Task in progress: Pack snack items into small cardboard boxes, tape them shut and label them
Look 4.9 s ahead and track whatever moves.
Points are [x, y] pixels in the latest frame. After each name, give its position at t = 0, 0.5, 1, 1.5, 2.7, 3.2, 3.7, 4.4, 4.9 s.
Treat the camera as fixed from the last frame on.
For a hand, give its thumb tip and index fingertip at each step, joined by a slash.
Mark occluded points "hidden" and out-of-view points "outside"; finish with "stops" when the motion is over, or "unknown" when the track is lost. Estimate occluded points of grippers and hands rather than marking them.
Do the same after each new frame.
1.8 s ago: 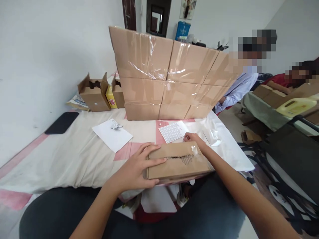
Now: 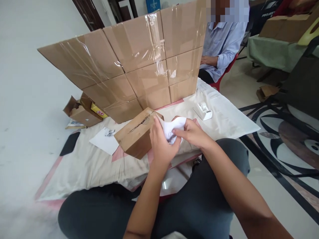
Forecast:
sheet of blue-bordered labels: [172, 129] [175, 133] [176, 130] [176, 127] [184, 116] stops
left hand: [176, 134]/[157, 116] [169, 132]/[166, 130] [167, 133]/[165, 132] [164, 132]/[164, 133] [157, 133]/[151, 126] [139, 139]/[136, 127] [134, 146]/[138, 137] [128, 128]/[129, 122] [126, 129]/[129, 122]
right hand: [171, 132]/[171, 128] [166, 130]/[172, 123] [164, 129]/[170, 122] [164, 128]/[169, 122] [160, 130]/[163, 132] [162, 128]/[167, 130] [161, 133]/[163, 134] [161, 134]/[163, 136] [162, 139]/[162, 141]

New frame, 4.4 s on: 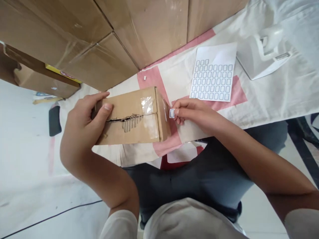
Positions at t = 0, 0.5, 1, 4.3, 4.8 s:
small taped cardboard box: [132, 116] [131, 124] [130, 126] hidden hidden
small label sticker: [172, 114] [172, 121] [172, 122] [172, 117] [171, 115]
right hand: [172, 114]/[176, 118] [175, 126]/[174, 127] [173, 123]/[174, 128] [169, 117]/[173, 122] [166, 114]/[175, 120]

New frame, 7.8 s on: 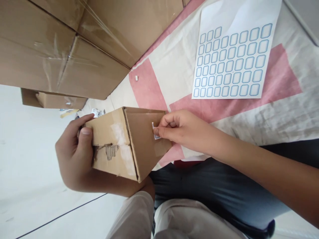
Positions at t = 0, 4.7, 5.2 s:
small cardboard box with tabbed flaps: [56, 100] [52, 97] [79, 116]
left hand: [88, 128]/[94, 116] [47, 108]/[58, 105] unknown
right hand: [146, 132]/[164, 138] [70, 114]/[56, 99] unknown

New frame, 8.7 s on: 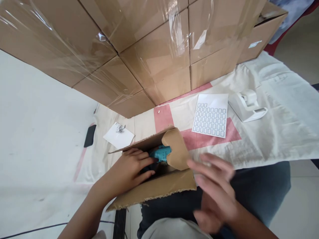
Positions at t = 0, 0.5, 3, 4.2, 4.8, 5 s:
small cardboard box with tabbed flaps: [155, 169] [152, 166] [163, 139] [167, 136] [169, 137] [170, 136]
left hand: [153, 170]/[155, 164] [125, 188]/[139, 174] [158, 158]/[162, 138] [159, 151]/[163, 134] [162, 151]/[166, 132] [162, 151]/[166, 132]
right hand: [186, 212]/[179, 179] [182, 176]/[178, 163] [277, 74]/[262, 87] [272, 82]/[261, 91] [274, 81]/[261, 94] [271, 82]/[261, 96]

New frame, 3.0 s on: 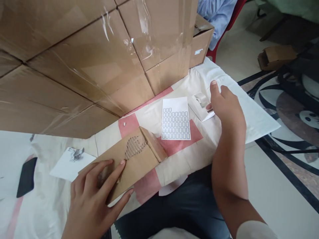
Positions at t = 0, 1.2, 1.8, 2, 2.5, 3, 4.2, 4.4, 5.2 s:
small cardboard box with tabbed flaps: [127, 161] [131, 156] [133, 157] [133, 156] [133, 156] [131, 159] stops
left hand: [125, 185]/[123, 162] [125, 176]/[124, 157] [127, 176]/[125, 155] [127, 176]/[126, 155] [127, 177]/[126, 156] [127, 177]/[125, 155] [127, 175]/[124, 154] stops
right hand: [214, 80]/[208, 89] [213, 86]/[209, 93] [213, 85]/[209, 96] [212, 87]/[208, 98] [214, 87]/[211, 99] [208, 103]/[210, 96] [210, 99]/[212, 98] [210, 104]/[213, 99] [209, 105]/[212, 100]

